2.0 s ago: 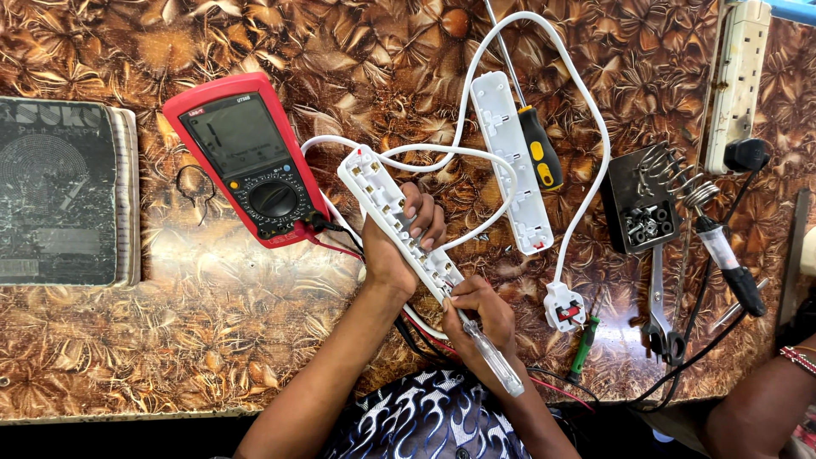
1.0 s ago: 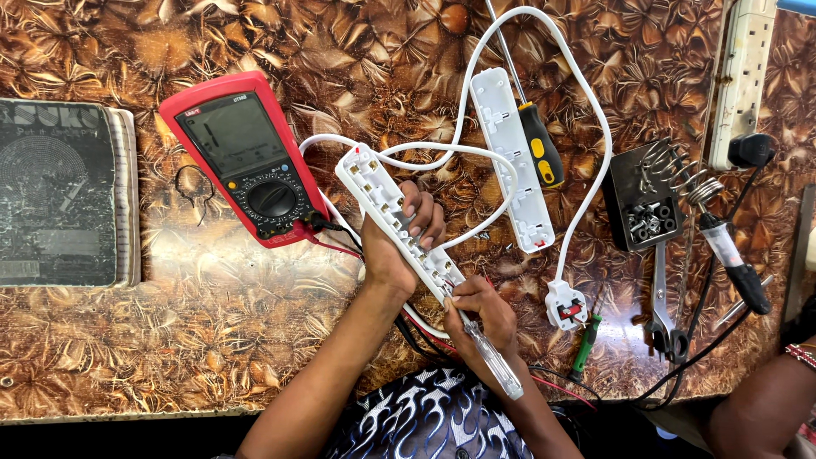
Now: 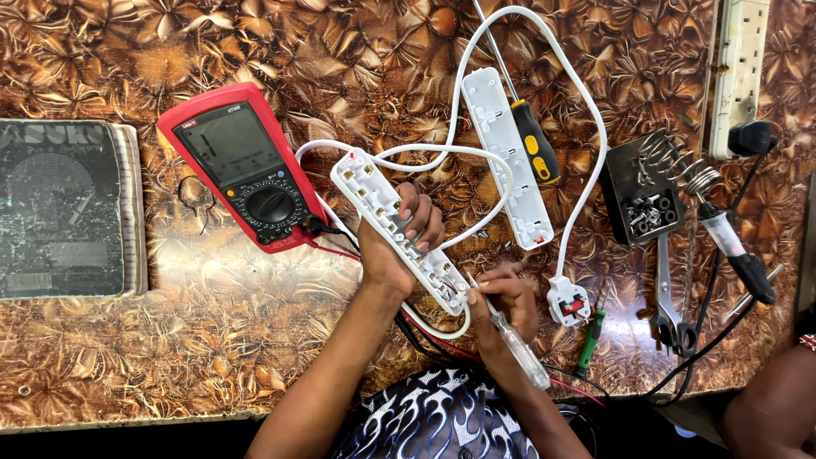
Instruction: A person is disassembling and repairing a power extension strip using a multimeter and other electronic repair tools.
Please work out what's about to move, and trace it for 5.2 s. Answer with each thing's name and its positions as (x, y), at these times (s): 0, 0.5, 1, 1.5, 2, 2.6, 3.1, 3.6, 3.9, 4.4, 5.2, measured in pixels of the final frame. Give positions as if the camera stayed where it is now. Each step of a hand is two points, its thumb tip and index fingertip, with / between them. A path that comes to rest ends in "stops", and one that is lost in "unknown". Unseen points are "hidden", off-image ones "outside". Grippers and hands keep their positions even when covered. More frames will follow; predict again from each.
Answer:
opened white power strip with brass contacts and cord: (400, 231) (399, 230) (398, 229) (399, 228) (399, 229) (398, 229) (403, 231) (404, 230) (404, 230) (404, 230) (417, 235)
clear-handled tester screwdriver: (510, 334) (498, 336) (491, 338) (490, 349) (484, 353) (483, 355) (504, 336) (501, 323) (500, 326) (492, 326) (495, 314)
left hand: (397, 195)/(405, 222) (405, 197)/(407, 221) (406, 197)/(407, 220) (402, 194)/(407, 220) (401, 195)/(407, 220) (402, 197)/(406, 220) (399, 194)/(409, 220) (397, 188)/(414, 219) (395, 188)/(413, 218) (396, 191)/(414, 221) (401, 182)/(433, 219)
right hand: (473, 295)/(482, 290) (455, 308)/(458, 295) (449, 306)/(449, 302) (450, 308)/(450, 308) (451, 310)/(452, 313) (447, 308)/(451, 314) (462, 301)/(470, 290) (452, 292)/(454, 288) (451, 292)/(454, 289) (444, 295)/(446, 289) (437, 297)/(434, 291)

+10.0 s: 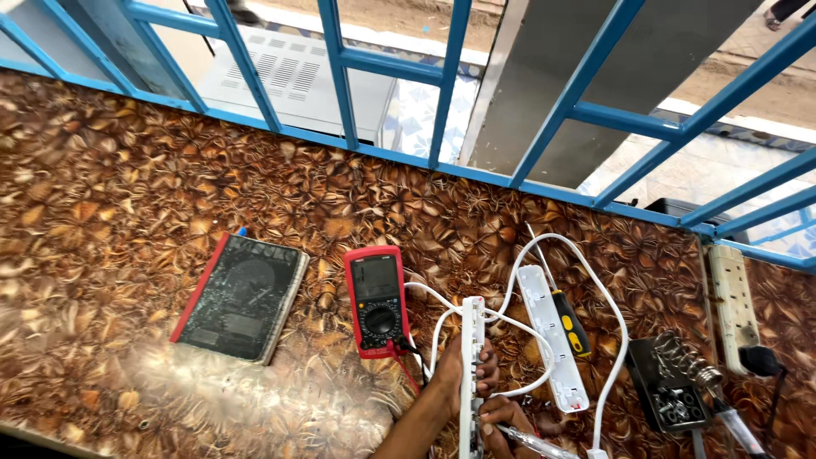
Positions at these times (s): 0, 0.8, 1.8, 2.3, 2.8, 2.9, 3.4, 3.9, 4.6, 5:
clear-handled tester screwdriver: (533, 444) (533, 437) (530, 442) (524, 432) (533, 420) (533, 419) (535, 445) (531, 424) (524, 418) (520, 419)

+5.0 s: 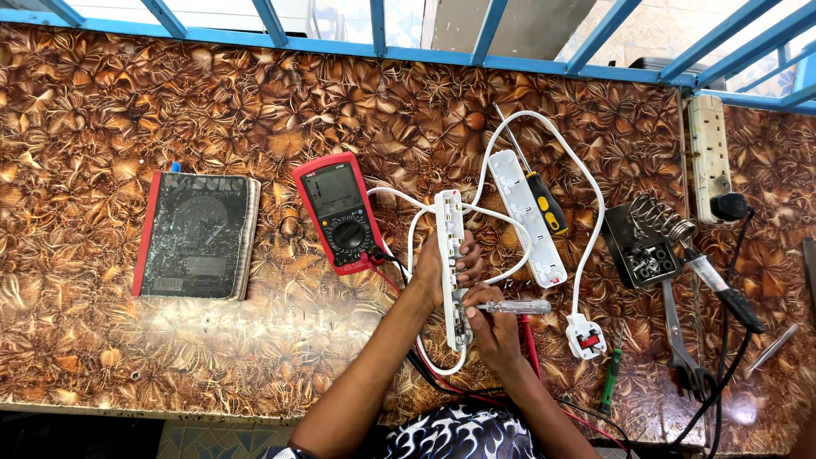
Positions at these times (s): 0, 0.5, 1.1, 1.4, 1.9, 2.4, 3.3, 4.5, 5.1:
clear-handled tester screwdriver: (506, 307) (506, 312) (509, 307) (514, 299) (514, 291) (515, 297) (475, 264) stops
left hand: (450, 224)/(463, 252) (456, 225)/(463, 257) (456, 226)/(469, 258) (442, 220)/(487, 243) (474, 216)/(492, 234) (472, 211)/(500, 230) (454, 210)/(486, 225) (450, 205)/(484, 221) (458, 204)/(493, 222)
right hand: (471, 305)/(464, 306) (473, 311)/(467, 311) (479, 311)/(469, 313) (480, 304)/(470, 306) (478, 302)/(470, 304) (473, 305)/(469, 303) (463, 292)/(460, 295) stops

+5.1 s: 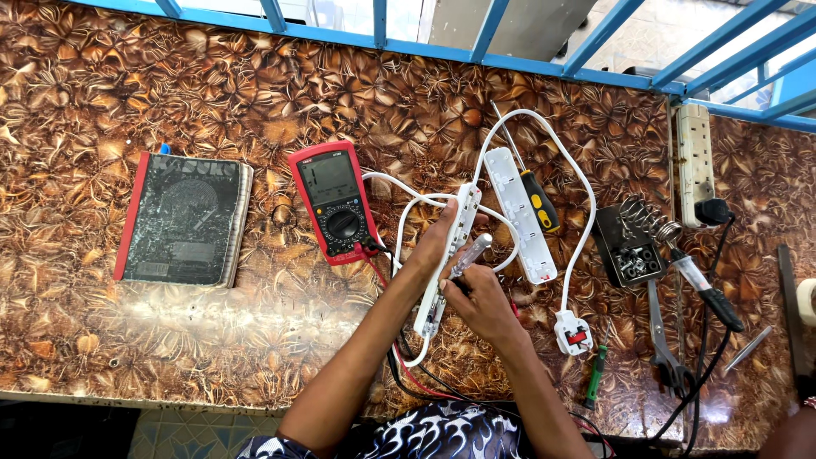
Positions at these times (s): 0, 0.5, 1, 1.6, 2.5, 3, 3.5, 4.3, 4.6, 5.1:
clear-handled tester screwdriver: (467, 259) (467, 261) (470, 256) (465, 256) (469, 262) (470, 262) (469, 263) (469, 265) (473, 260) (505, 293)
left hand: (451, 197)/(484, 217) (455, 190)/(469, 217) (450, 194)/(472, 218) (450, 195)/(468, 221) (449, 195)/(475, 232) (452, 190)/(466, 219) (442, 199)/(463, 235) (445, 196)/(476, 222) (451, 194)/(476, 224) (429, 199)/(480, 205)

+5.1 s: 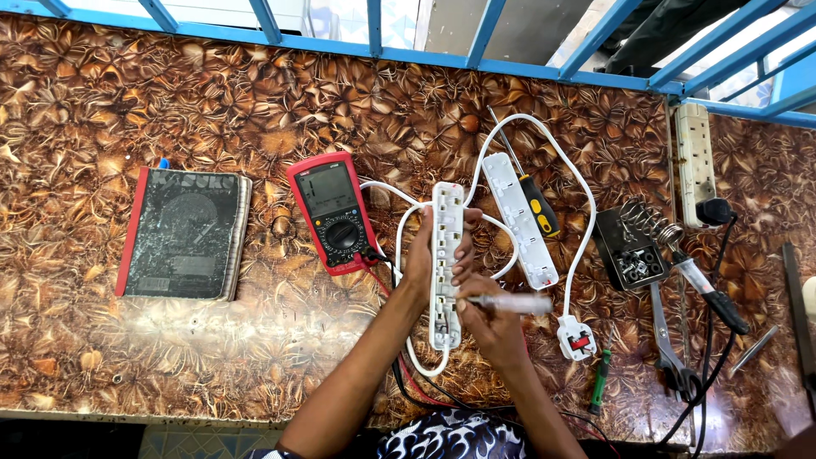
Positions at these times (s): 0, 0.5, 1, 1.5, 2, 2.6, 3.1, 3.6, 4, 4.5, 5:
clear-handled tester screwdriver: (506, 302) (489, 368) (489, 360) (502, 337) (501, 335) (500, 335) (502, 335) (500, 337) (500, 338) (497, 336) (501, 345)
left hand: (427, 209)/(479, 214) (405, 215)/(457, 200) (412, 217)/(462, 203) (420, 217)/(475, 210) (424, 214)/(477, 211) (429, 214)/(480, 214) (433, 216)/(484, 219) (437, 217)/(488, 222) (439, 217)/(490, 224) (438, 217)/(489, 225) (420, 217)/(475, 213)
right hand: (460, 304)/(456, 302) (454, 331)/(458, 327) (455, 331)/(454, 325) (458, 327)/(459, 324) (458, 325)/(458, 322) (458, 327)/(457, 325) (461, 329)/(461, 327) (458, 328)/(456, 326) (455, 327)/(455, 326) (455, 324)/(454, 321) (461, 329)/(457, 326)

